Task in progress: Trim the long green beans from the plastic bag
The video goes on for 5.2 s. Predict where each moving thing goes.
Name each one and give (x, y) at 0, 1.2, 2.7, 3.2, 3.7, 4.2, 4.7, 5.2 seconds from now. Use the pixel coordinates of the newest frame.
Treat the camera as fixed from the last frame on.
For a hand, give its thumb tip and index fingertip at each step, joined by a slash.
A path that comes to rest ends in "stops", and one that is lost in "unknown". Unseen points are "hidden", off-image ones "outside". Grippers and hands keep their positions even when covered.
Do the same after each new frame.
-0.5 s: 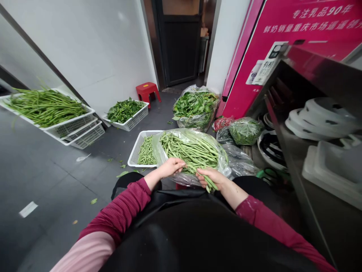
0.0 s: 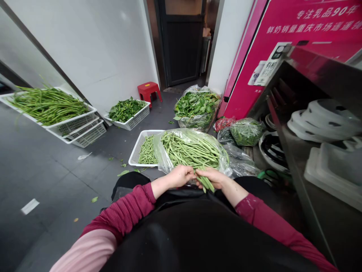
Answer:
handful of green bean pieces: (205, 182) (212, 179) (207, 187) (212, 188) (213, 177) (205, 187) (198, 172) (144, 128)
long green bean: hidden hidden hidden (193, 167) (201, 176) hidden hidden hidden
left hand: (195, 178)/(192, 180) (196, 166)/(198, 165) (208, 182)/(210, 177) (187, 154)/(189, 163) (194, 168)/(186, 176) (199, 172)/(197, 181) (184, 163)/(184, 164) (183, 176)/(182, 176)
right hand: (197, 171)/(197, 173) (204, 167)/(206, 167) (199, 169)/(198, 173) (201, 178)/(204, 183) (209, 161)/(210, 166) (199, 176)/(197, 179) (191, 161)/(190, 160) (144, 116)/(149, 116)

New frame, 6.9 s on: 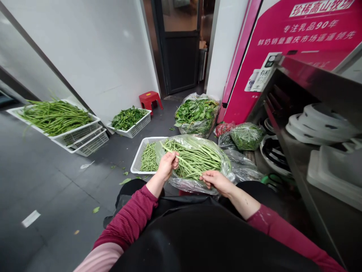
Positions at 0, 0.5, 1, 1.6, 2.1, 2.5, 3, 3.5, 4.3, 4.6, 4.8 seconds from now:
long green bean: (184, 162) (189, 169) (179, 165) (188, 165) (196, 177) (205, 184) hidden hidden hidden hidden hidden
few long green beans: hidden hidden hidden hidden hidden hidden hidden hidden (193, 174) (183, 168) (181, 167)
left hand: (176, 153)/(179, 155) (179, 161)/(180, 164) (176, 157)/(176, 160) (184, 161)/(185, 164) (190, 164)/(189, 167) (204, 181)/(203, 183) (186, 172)/(187, 172) (194, 176)/(192, 178) (188, 155)/(190, 160) (177, 151)/(179, 154) (175, 150)/(177, 153)
right hand: (202, 176)/(202, 180) (204, 173)/(202, 175) (208, 166)/(210, 173) (202, 167)/(203, 175) (196, 171)/(199, 182) (201, 168)/(201, 179) (203, 171)/(206, 179) (206, 178)/(204, 173) (195, 175)/(195, 179) (201, 181)/(198, 185) (201, 181)/(199, 185)

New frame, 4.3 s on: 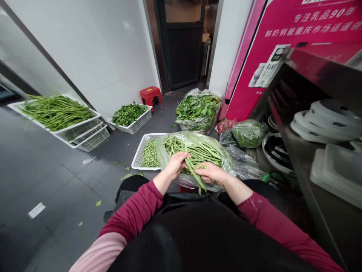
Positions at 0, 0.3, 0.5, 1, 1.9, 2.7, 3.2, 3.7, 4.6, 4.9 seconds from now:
handful of green bean pieces: hidden (215, 183) (215, 184) (212, 184) (207, 184) stops
few long green beans: (193, 171) (182, 164) (181, 164) (187, 169) (189, 177) (182, 174) (181, 176) (197, 174) hidden hidden
left hand: (188, 152)/(190, 156) (177, 147)/(179, 150) (174, 147)/(177, 150) (182, 153)/(185, 156) (200, 170)/(199, 173) (189, 155)/(190, 159) (195, 161)/(191, 163) (200, 172)/(198, 176) (181, 144)/(178, 145) (182, 144)/(181, 147)
right hand: (194, 172)/(194, 176) (201, 178)/(198, 181) (201, 178)/(199, 182) (203, 173)/(200, 181) (198, 169)/(196, 176) (198, 172)/(200, 181) (199, 173)/(199, 182) unknown

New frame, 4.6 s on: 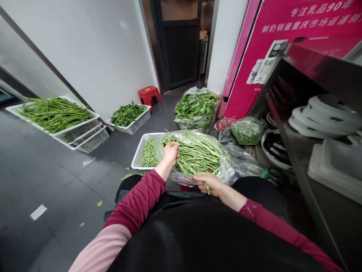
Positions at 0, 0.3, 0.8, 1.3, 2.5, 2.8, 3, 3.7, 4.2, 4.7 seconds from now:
handful of green bean pieces: (206, 187) (205, 185) (206, 184) (210, 176) (207, 190) (216, 179) (214, 182) (201, 189) (212, 188) (211, 185)
long green bean: (173, 150) (176, 153) (194, 170) (197, 163) hidden hidden hidden hidden hidden hidden
long green bean: hidden hidden hidden hidden hidden hidden hidden (189, 163) (190, 162) (199, 171)
left hand: (180, 143)/(177, 144) (181, 143)/(180, 146) (188, 146)/(190, 150) (193, 160)/(191, 167) (196, 175)/(193, 179) (184, 164)/(186, 159) (191, 161)/(187, 160) (187, 151)/(188, 152) (185, 149)/(188, 148) (196, 159)/(199, 158)
right hand: (194, 177)/(193, 179) (195, 176)/(197, 177) (197, 167)/(196, 173) (204, 164)/(205, 168) (197, 177)/(198, 181) (208, 170)/(209, 172) (208, 169)/(210, 173) (194, 174)/(197, 177) (202, 176)/(204, 182) (205, 171)/(206, 175)

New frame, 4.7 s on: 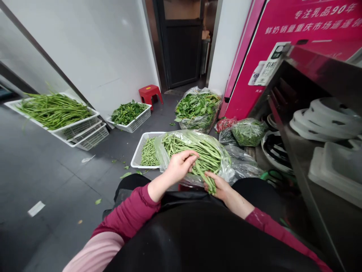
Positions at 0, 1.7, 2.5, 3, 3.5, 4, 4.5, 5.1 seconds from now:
handful of green bean pieces: (210, 185) (171, 151) hidden hidden hidden hidden hidden hidden
long green bean: hidden hidden (191, 143) (175, 146) (174, 151) (169, 155) (189, 175) (194, 172)
left hand: (197, 159)/(199, 158) (186, 170)/(187, 169) (182, 149)/(185, 149) (170, 136)/(171, 138) (169, 146)/(168, 149) (170, 149)/(169, 152) (194, 170)/(192, 170) (188, 158)/(188, 161)
right hand: (205, 171)/(206, 175) (164, 143)/(164, 143) (205, 141)/(203, 142) (203, 168)/(200, 175) (208, 159)/(209, 166) (204, 161)/(204, 160) (202, 159)/(204, 167) (196, 167)/(199, 176)

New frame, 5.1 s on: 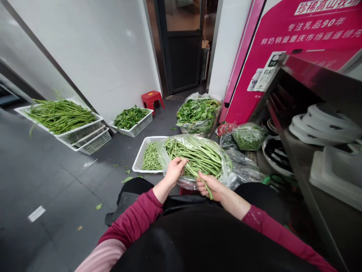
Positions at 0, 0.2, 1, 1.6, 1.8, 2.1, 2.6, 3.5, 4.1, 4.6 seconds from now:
long green bean: (196, 176) (206, 186) (208, 190) (224, 192) (228, 190) (224, 188) (211, 173) (210, 182) (214, 195) (209, 188)
long green bean: hidden hidden hidden hidden hidden (196, 166) (187, 164) (185, 169) (200, 182) (203, 184)
left hand: (189, 162)/(189, 164) (204, 181)/(204, 180) (198, 178)/(192, 182) (194, 157)/(192, 163) (195, 155)/(194, 159) (186, 156)/(186, 159) (184, 160)/(184, 161) (193, 168)/(193, 170) (193, 171)/(192, 171) (200, 179)/(201, 182)
right hand: (198, 171)/(201, 180) (201, 168)/(203, 176) (201, 181)/(203, 191) (216, 177)/(218, 179) (220, 176)/(220, 177) (214, 176)/(213, 175) (208, 177)/(210, 179) (203, 169)/(205, 174) (199, 177)/(198, 183) (199, 178)/(202, 181)

